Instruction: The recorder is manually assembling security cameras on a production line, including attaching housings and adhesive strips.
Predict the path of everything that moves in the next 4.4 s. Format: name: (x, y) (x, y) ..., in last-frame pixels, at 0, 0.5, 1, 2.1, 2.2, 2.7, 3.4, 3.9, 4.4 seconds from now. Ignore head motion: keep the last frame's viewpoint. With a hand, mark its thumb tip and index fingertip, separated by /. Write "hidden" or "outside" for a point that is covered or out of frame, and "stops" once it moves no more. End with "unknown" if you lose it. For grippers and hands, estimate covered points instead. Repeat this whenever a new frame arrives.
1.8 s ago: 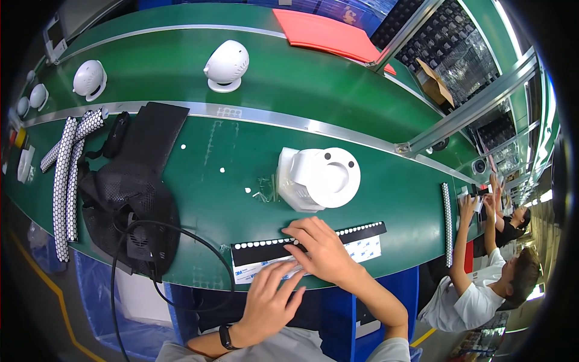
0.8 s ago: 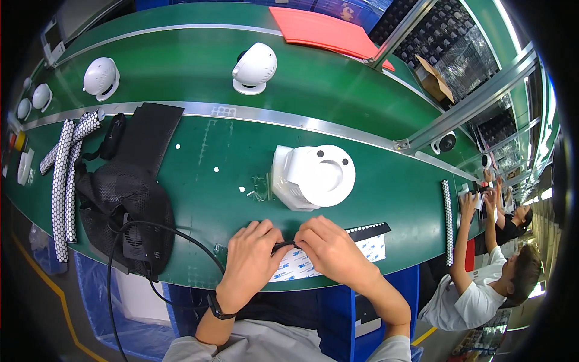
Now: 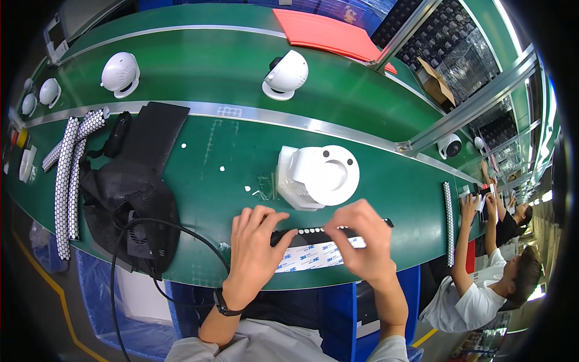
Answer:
small round black rubber pad: hidden (315, 188) (344, 164) (338, 200) stops
left hand: (291, 232)/(285, 220) (309, 207)/(302, 195) (311, 205)/(305, 190) (315, 192)/(301, 202) (315, 192)/(301, 202) (316, 194)/(303, 203) (275, 252)/(267, 230) (276, 248)/(268, 242) (277, 250)/(269, 246)
right hand: (329, 229)/(331, 224) (321, 192)/(323, 186) (334, 183)/(347, 167) (341, 201)/(344, 199) unknown

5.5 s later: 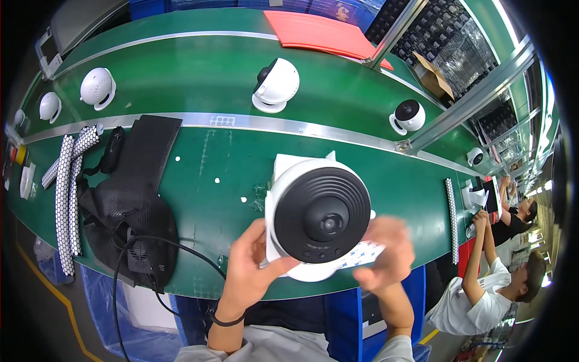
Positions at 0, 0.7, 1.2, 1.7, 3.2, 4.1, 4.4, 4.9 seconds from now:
white dome security camera with black face: (318, 217) (362, 87) (440, 123) stops
white dome security camera with black face: (276, 84) (276, 84) (276, 84) (320, 144) (308, 188) stops
black strip of adhesive pads: hidden (337, 238) (337, 238) (337, 238) (318, 246) (315, 243) (316, 242) (314, 232)
left hand: (298, 259)/(287, 219) (308, 220)/(276, 172) (311, 222)/(287, 180) (324, 216)/(268, 162) (288, 256)/(278, 252) (285, 254)/(278, 250) (286, 251)/(278, 247) (304, 205)/(291, 177)
right hand: (334, 270)/(363, 235) (354, 107)/(369, 70) (323, 104)/(344, 67) (342, 135)/(340, 115) (303, 255)/(299, 248) (303, 261)/(298, 249) (306, 260)/(300, 247) (324, 191)/(327, 185)

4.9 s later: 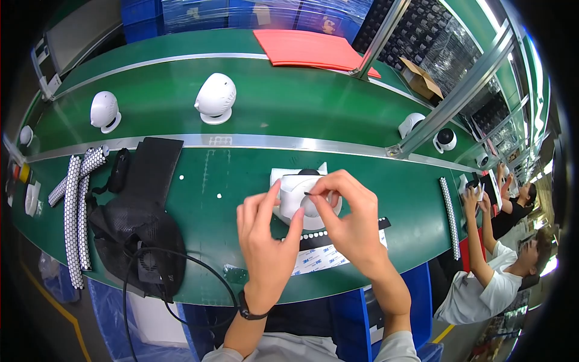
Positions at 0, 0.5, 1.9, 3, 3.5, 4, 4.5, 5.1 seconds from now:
black strip of adhesive pads: (317, 239) (317, 239) (317, 239) (317, 239) (317, 239) (317, 239) (317, 239) (306, 248)
small round black rubber pad: (307, 194) (299, 189) (261, 187) stops
small round black rubber pad: hidden hidden hidden hidden (284, 181) (274, 187) stops
left hand: (298, 211)/(284, 187) (294, 202)/(287, 185) (274, 203)/(266, 185) (269, 183)/(263, 181) (266, 184)/(264, 183) (259, 184)/(258, 182) (257, 190)/(248, 182) (241, 262)/(232, 243)
right hand: (314, 197)/(315, 191) (307, 192)/(308, 184) (283, 177)/(293, 175) (299, 181)/(307, 176) (296, 182)/(298, 180) (293, 178)/(296, 178) (297, 180)/(297, 162) (256, 253)/(255, 236)

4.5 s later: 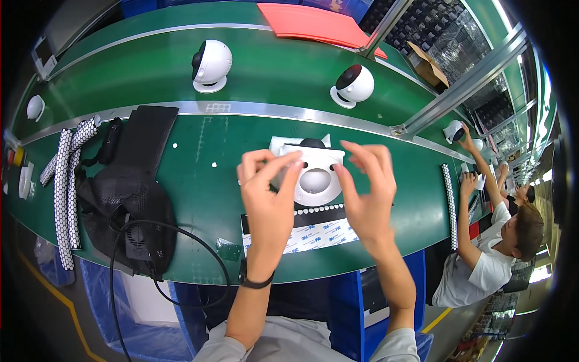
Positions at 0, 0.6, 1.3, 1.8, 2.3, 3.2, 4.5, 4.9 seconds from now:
left hand: (301, 167)/(289, 158) (270, 240)/(261, 220) (279, 237)/(275, 232) (278, 236)/(273, 231) (283, 209)/(275, 195) (298, 205)/(292, 201) (302, 199)/(291, 199) (304, 200)/(294, 201)
right hand: (343, 160)/(348, 143) (286, 231)/(287, 213) (294, 235)/(291, 227) (299, 241)/(291, 231) (314, 203)/(318, 196) (306, 199)/(317, 183) (330, 203)/(334, 198) (335, 203)/(342, 195)

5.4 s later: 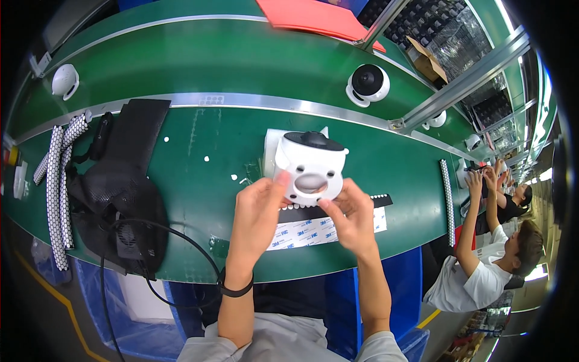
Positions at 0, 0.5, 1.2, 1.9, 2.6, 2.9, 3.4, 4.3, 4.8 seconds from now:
white dome security camera with black face: (310, 167) (325, 159) (402, 73) stops
white dome security camera with black face: (367, 84) (367, 84) (367, 84) (390, 71) (320, 167) stops
black strip of adhesive pads: (315, 212) (315, 212) (315, 212) (315, 212) (315, 212) (323, 211) (322, 224) (327, 227) (332, 210)
left hand: (287, 174)/(291, 193) (307, 194)/(290, 177) (282, 180)/(258, 145) (301, 189)/(266, 138) (299, 225)/(287, 184) (274, 225)/(265, 202) (285, 237)/(277, 231) (282, 244)/(280, 236) (308, 188)/(298, 155)
right hand: (320, 199)/(319, 191) (326, 205)/(323, 121) (362, 86)/(368, 52) (385, 94)/(400, 52) (374, 143)/(378, 134) (297, 239)/(293, 223) (303, 237)/(304, 224) (306, 245)/(293, 233) (328, 166)/(334, 158)

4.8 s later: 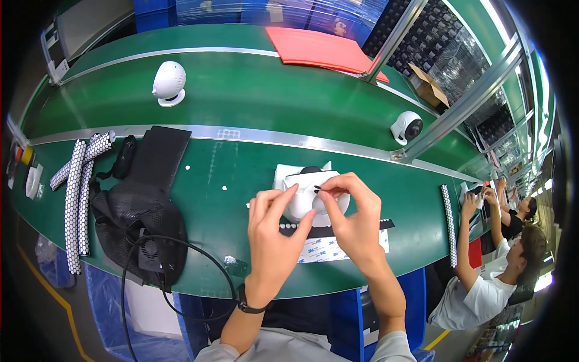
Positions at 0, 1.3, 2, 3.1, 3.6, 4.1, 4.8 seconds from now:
black strip of adhesive pads: (321, 232) (321, 232) (321, 232) (319, 245) (321, 243) (319, 232) (319, 232)
small round black rubber pad: (318, 187) (341, 187) stops
left hand: (305, 214)/(295, 185) (312, 187)/(307, 187) (297, 202)/(285, 185) (274, 259)/(268, 251) (280, 258)/(276, 249) (294, 228)/(283, 213) (309, 231)/(306, 226)
right hand: (321, 194)/(326, 187) (343, 187)/(344, 188) (344, 180)/(346, 175) (287, 258)/(278, 249) (291, 258)/(287, 255) (331, 224)/(335, 217) (319, 222)/(321, 212)

